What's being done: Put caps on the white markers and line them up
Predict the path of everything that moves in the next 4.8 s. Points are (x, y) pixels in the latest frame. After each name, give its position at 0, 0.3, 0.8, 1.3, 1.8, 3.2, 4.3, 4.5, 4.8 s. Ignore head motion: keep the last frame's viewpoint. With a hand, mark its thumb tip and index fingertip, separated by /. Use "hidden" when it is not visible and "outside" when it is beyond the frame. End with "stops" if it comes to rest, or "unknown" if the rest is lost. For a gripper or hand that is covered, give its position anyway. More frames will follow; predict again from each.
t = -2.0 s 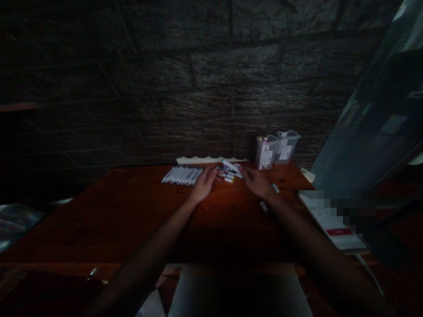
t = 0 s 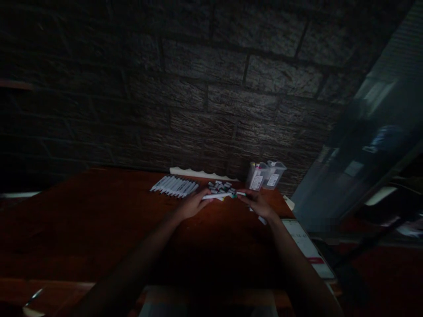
white marker: (216, 195) (217, 197) (219, 196) (219, 196) (227, 205) (221, 197) (229, 207) (226, 207) (235, 182)
white marker cap: (241, 194) (238, 195) (238, 193) (234, 195) (241, 205) (232, 198) (242, 206) (239, 208) (247, 181)
left hand: (213, 199)/(213, 197) (214, 202)/(214, 200) (215, 200)/(215, 199) (216, 201)/(217, 200) (223, 209)/(223, 208) (217, 202)/(217, 199) (225, 213)/(223, 209) (223, 210)/(222, 206) (212, 197)/(213, 187)
right hand: (240, 196)/(236, 193) (236, 199)/(232, 194) (237, 197)/(234, 198) (238, 197)/(234, 196) (243, 184)/(227, 194) (234, 198)/(232, 196) (247, 181)/(241, 198) (240, 184)/(233, 199) (254, 178)/(251, 183)

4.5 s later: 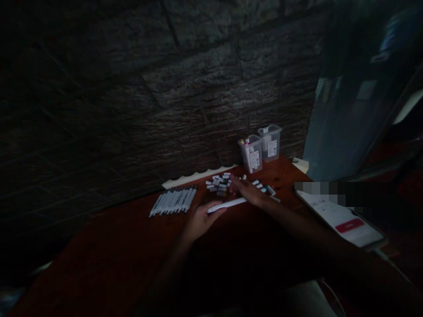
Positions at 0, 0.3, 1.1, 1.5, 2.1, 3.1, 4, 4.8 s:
white marker: (227, 204) (223, 175) hidden hidden hidden hidden hidden hidden
white marker cap: (241, 200) (236, 169) hidden hidden hidden hidden hidden hidden
white marker: hidden hidden hidden hidden (193, 186) (199, 190) (213, 213) (212, 208)
white marker cap: hidden hidden hidden hidden hidden hidden (228, 175) (219, 187)
left hand: (224, 209)/(224, 204) (208, 200)/(206, 188) (192, 200)/(191, 194) (194, 198)/(193, 197) (192, 190)/(194, 190) (198, 195)/(198, 188) (212, 219)/(216, 205) (212, 213)/(214, 201)
right hand: (230, 174)/(232, 193) (240, 162)/(242, 167) (235, 160)/(234, 158) (233, 184)/(232, 181) (234, 186)/(231, 183) (239, 183)/(235, 179) (226, 172)/(225, 167) (222, 182)/(220, 178)

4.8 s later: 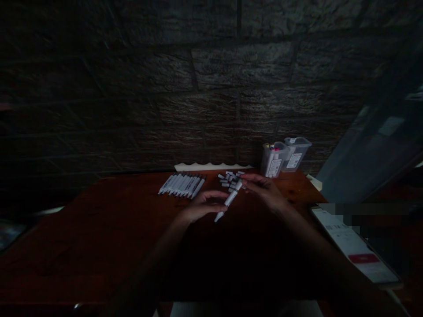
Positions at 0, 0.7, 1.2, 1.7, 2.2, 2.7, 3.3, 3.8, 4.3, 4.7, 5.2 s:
white marker: (227, 203) (224, 192) (223, 187) (224, 195) (224, 187) (206, 180) (221, 194) (227, 199) (230, 193) (231, 192) (256, 175)
white marker cap: (239, 185) hidden hidden hidden hidden hidden (244, 180) (248, 180) (242, 180) (240, 188) (267, 171)
left hand: (226, 208)/(230, 197) (223, 193)/(219, 179) (214, 183)/(218, 182) (217, 188)/(216, 193) (220, 187)/(222, 188) (205, 177)/(205, 184) (225, 192)/(225, 193) (232, 201)/(230, 196) (232, 201)/(231, 195) (231, 200)/(230, 193) (208, 180)/(213, 183)
right hand: (245, 181)/(241, 176) (239, 197)/(237, 197) (234, 197)/(230, 192) (229, 204)/(225, 197) (229, 198)/(224, 198) (253, 182)/(250, 176) (247, 184)/(244, 180) (247, 180)/(244, 178) (240, 184)/(238, 180) (234, 196)/(232, 190) (262, 167)/(262, 171)

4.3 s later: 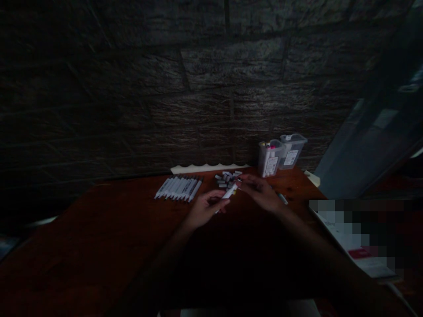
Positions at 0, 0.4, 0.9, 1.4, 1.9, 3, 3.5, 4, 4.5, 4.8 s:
white marker: (227, 195) (228, 194) (252, 176) (262, 183) (259, 189) (261, 188) (260, 188) (262, 187) (265, 188) (269, 185)
white marker cap: (239, 181) (237, 190) (263, 171) (265, 170) (263, 174) (265, 175) (262, 175) (267, 176) (278, 176) (282, 174)
white marker cap: hidden hidden hidden hidden hidden (227, 194) (230, 199) (231, 202) (244, 207) (244, 206)
left hand: (229, 204)/(228, 197) (228, 202)/(227, 196) (204, 184)/(210, 186) (208, 186)/(212, 190) (208, 182)/(212, 178) (230, 199)/(232, 190) (233, 203)/(235, 192) (233, 206)/(237, 200) (245, 211)/(247, 206) (246, 212)/(248, 207)
right hand: (237, 186)/(235, 182) (231, 198)/(229, 192) (258, 168)/(258, 172) (267, 164)/(264, 179) (265, 163)/(260, 176) (265, 164)/(264, 183) (264, 164)/(260, 179) (270, 163)/(266, 179) (283, 163)/(276, 179) (286, 163)/(280, 180)

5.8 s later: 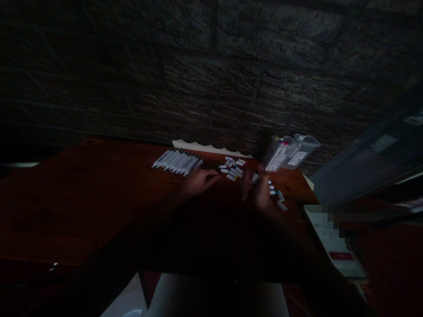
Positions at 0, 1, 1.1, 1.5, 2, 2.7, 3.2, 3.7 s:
white marker: (250, 186) (255, 188) (254, 186) (256, 184) (252, 185) (256, 189) (251, 182) (329, 116)
white marker cap: (254, 178) (262, 176) (260, 174) (262, 173) (254, 173) (262, 178) (302, 144) (344, 108)
right hand: (260, 163)/(250, 184) (270, 161)/(257, 183) (271, 161)/(257, 183) (267, 163)/(256, 185) (255, 166)/(249, 175) (267, 162)/(258, 180) (261, 163)/(252, 174) (326, 106)/(321, 119)

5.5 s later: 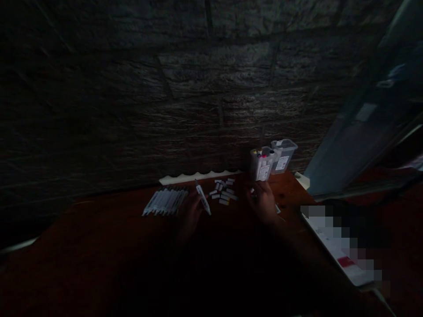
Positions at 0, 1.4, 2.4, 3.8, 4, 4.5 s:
white marker: (203, 198) (212, 208) (212, 201) (205, 195) (203, 193) (199, 192)
white marker cap: (252, 190) (237, 192) (238, 192) (241, 194) (240, 193) hidden
left hand: (200, 193)/(204, 189) (212, 204)/(214, 198) (213, 199)/(214, 193) (202, 195)/(204, 186) (199, 193)/(200, 184) (194, 191)/(194, 184)
right hand: (247, 188)/(245, 185) (238, 196)/(235, 188) (237, 197)/(238, 191) (240, 197)/(240, 195) (241, 197)/(242, 194) (224, 184)/(226, 185)

